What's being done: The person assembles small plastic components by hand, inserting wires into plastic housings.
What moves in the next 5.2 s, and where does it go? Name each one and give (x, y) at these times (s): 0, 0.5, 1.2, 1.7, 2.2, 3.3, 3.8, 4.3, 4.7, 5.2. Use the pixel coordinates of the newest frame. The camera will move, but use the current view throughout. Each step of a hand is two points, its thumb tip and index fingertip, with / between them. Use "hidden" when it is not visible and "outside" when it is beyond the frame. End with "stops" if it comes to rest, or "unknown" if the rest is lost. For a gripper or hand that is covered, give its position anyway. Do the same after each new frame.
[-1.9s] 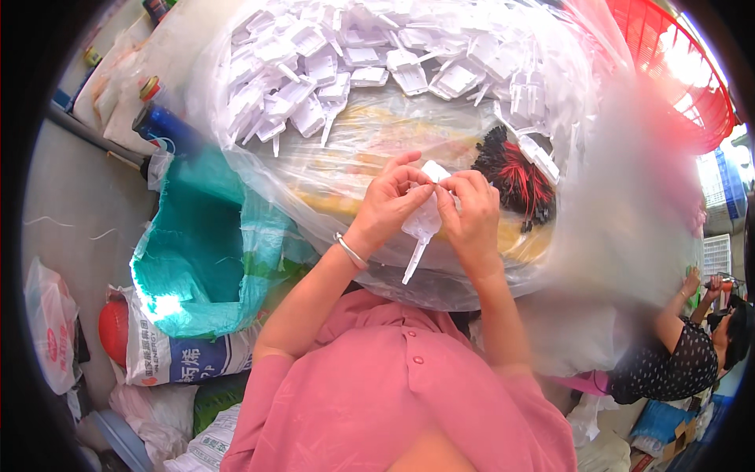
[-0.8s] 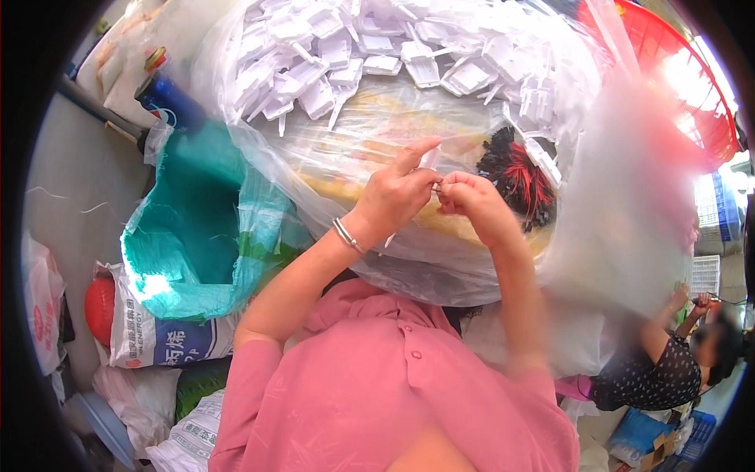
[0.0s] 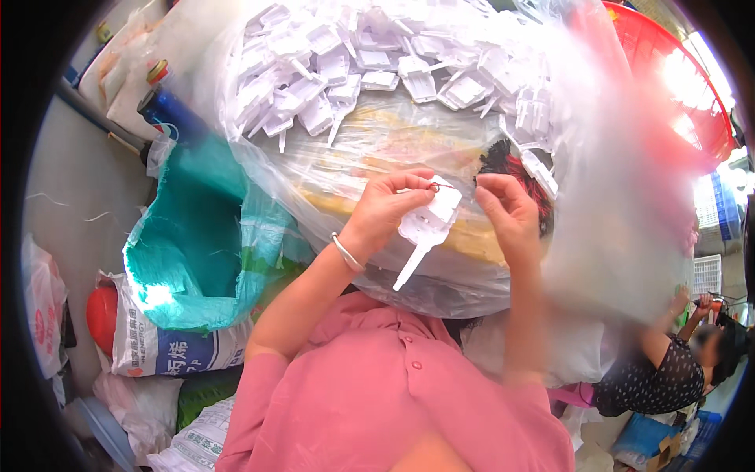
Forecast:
white plastic housing: (429, 219) (427, 235) (416, 228) (192, 242) hidden hidden hidden hidden hidden hidden
white plastic housing: (465, 90) (465, 90) (465, 90) (467, 86) (436, 80) (438, 197) (461, 196) (447, 179) stops
thin red and black wire: hidden hidden hidden hidden hidden (532, 234) (457, 215) (456, 211) (455, 209) (460, 198)
left hand: (430, 195)/(435, 190) (435, 202)/(444, 191) (421, 193)/(437, 197) (180, 226)/(182, 222) (309, 176)/(313, 152) (415, 215)/(424, 211) (456, 211)/(459, 214) (448, 207)/(448, 207) (434, 201)/(441, 188) (434, 207)/(425, 178)
right hand: (474, 196)/(474, 186) (449, 195)/(452, 190) (439, 172)/(442, 170) (448, 115)/(448, 109) (454, 81)/(451, 77) (528, 240)/(529, 245) (478, 241)/(481, 241) (460, 222)/(465, 210) (467, 220)/(469, 221) (467, 211)/(471, 209)

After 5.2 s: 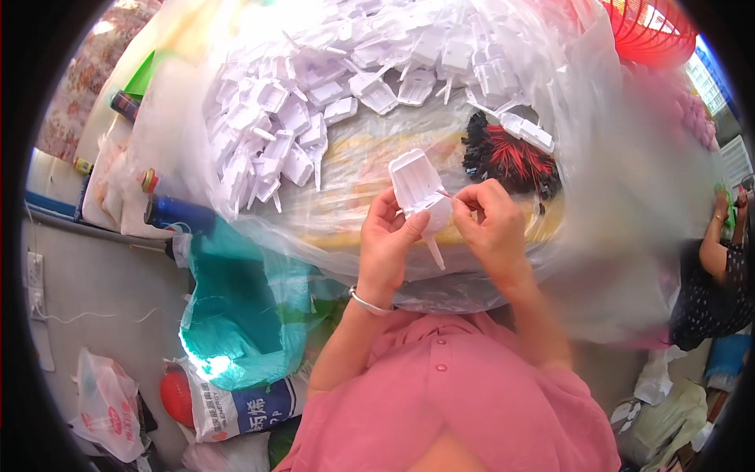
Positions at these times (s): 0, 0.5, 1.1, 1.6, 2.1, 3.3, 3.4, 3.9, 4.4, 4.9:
white plastic housing: (419, 191) (429, 191) (432, 192) (433, 192) (437, 194) (437, 195) (438, 195) (462, 201) (438, 201) (423, 220)
thin red and black wire: (446, 195) (445, 193) (447, 194) (445, 196) (449, 195) (446, 196) (445, 197) (438, 193) (426, 188) (423, 193)
left hand: (424, 214)/(409, 187) (436, 220)/(417, 186) (439, 222)/(421, 188) (440, 222)/(421, 189) (442, 224)/(424, 190) (444, 226)/(426, 191) (445, 226)/(427, 191) (434, 210)/(430, 187) (424, 192)/(421, 188) (418, 190)/(415, 180)
right hand: (458, 204)/(461, 201) (456, 202)/(462, 201) (458, 206)/(464, 202) (456, 208)/(462, 203) (459, 206)/(465, 204) (457, 203)/(461, 202) (455, 205)/(460, 204) (461, 204)/(458, 189) (470, 193)/(469, 171) (429, 203)/(428, 192)

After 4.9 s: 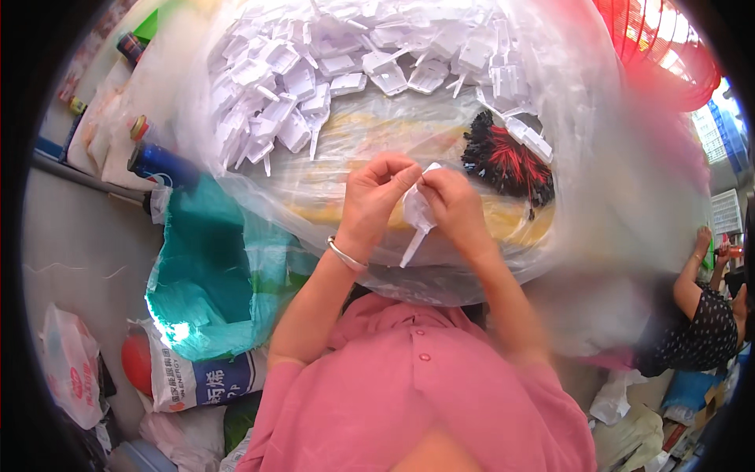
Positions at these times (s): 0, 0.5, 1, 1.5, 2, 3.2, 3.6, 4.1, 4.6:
white plastic housing: (421, 203) (420, 208) (434, 220) (426, 216) stops
thin red and black wire: (420, 178) (425, 187) (442, 187) (432, 183) hidden (423, 181) (427, 186) stops
left hand: (418, 174)/(415, 164) (423, 200)/(424, 183) (437, 201)/(440, 189) (421, 185)/(433, 175) (421, 193)/(429, 182) (424, 192)/(427, 190) (426, 199)/(428, 197) (421, 196)/(423, 190) (422, 196)/(423, 191)
right hand: (423, 189)/(424, 179) (434, 182)/(433, 177) (448, 180)/(447, 174) (448, 191)/(449, 186) (431, 195)/(425, 189) (432, 184)/(432, 183) (437, 186)/(438, 183) (433, 195)/(433, 187) (434, 196)/(434, 188)

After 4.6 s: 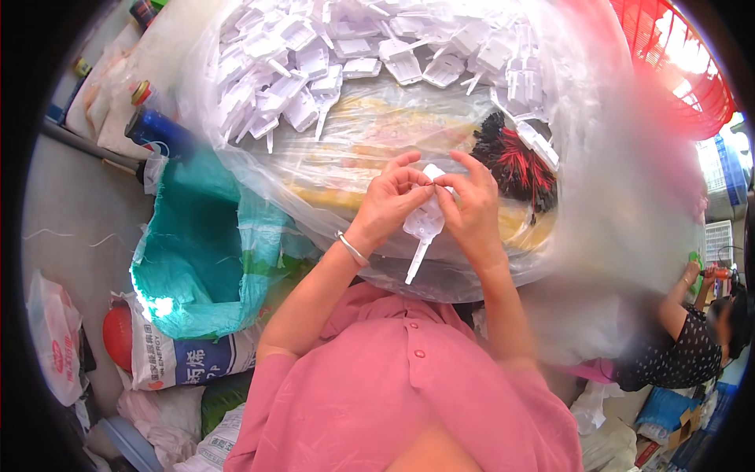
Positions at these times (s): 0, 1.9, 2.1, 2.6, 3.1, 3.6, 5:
white plastic housing: (426, 210) (433, 211) (428, 211) (297, 231) hidden hidden hidden
white plastic housing: (327, 87) (327, 87) (327, 87) (327, 87) (336, 92) (406, 153) (443, 163)
thin red and black wire: (432, 183) (444, 167) (439, 173) hidden hidden hidden hidden
left hand: (428, 188)/(430, 184) (436, 185)/(446, 179) (432, 168)/(445, 176) (273, 203)/(283, 201) (231, 234)/(232, 213) (384, 171)/(370, 136) (432, 181)/(436, 180)
right hand: (440, 190)/(442, 182) (451, 145)/(448, 144) (443, 142)/(439, 144) (355, 140)/(355, 139) (355, 127)/(359, 119) (439, 218)/(434, 219) (479, 224)/(484, 217)

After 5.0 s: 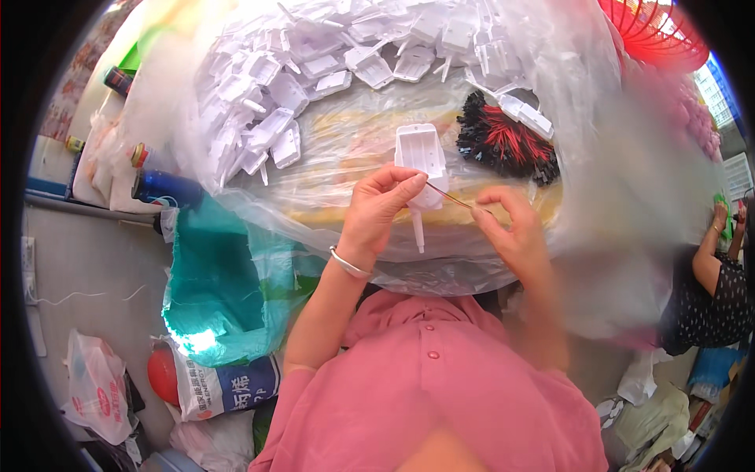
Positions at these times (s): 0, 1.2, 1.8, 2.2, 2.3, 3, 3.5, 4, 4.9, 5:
white plastic housing: (420, 160) (418, 161) (419, 161) (423, 162) (423, 163) (449, 165) (443, 177) (424, 184) (415, 212) (406, 208)
thin red and black wire: (448, 196) (440, 167) (437, 166) (436, 166) (436, 165) (428, 160) (418, 166) (412, 163) (415, 168) (409, 168)
left hand: (417, 180)/(422, 178) (424, 197)/(390, 146) (424, 201)/(392, 147) (426, 202)/(398, 151) (426, 203)/(399, 151) (431, 203)/(415, 154) (407, 162)/(405, 161) (406, 166)/(404, 157) (415, 189)/(419, 180) (399, 174)/(412, 171)
right hand: (475, 213)/(480, 204) (451, 179)/(455, 175) (451, 179)/(454, 176) (448, 179)/(454, 178) (448, 178)/(453, 178) (442, 173)/(449, 165) (481, 151)/(482, 137) (422, 173)/(423, 169) (419, 167)/(419, 162) (419, 167)/(420, 163)

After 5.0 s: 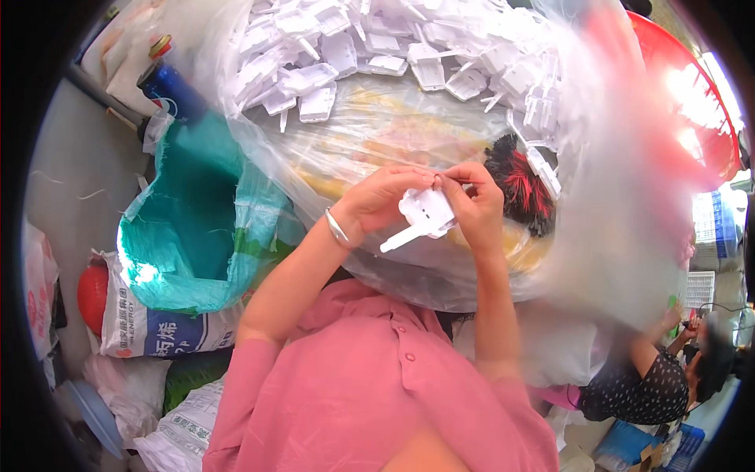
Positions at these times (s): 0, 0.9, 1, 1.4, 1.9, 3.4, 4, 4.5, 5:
left hand: (429, 178)/(440, 180) (430, 194)/(433, 192) (429, 194)/(433, 191) (436, 198)/(439, 188) (429, 195)/(431, 190) (431, 196)/(433, 190) (428, 193)/(435, 186) (426, 183)/(431, 181) (435, 198)/(445, 192)
right hand: (445, 178)/(447, 175) (441, 192)/(439, 181) (440, 193)/(440, 181) (433, 188)/(436, 180) (439, 190)/(440, 184) (446, 197)/(448, 187) (444, 191)/(446, 187) (473, 188)/(468, 179) (457, 170)/(459, 169)

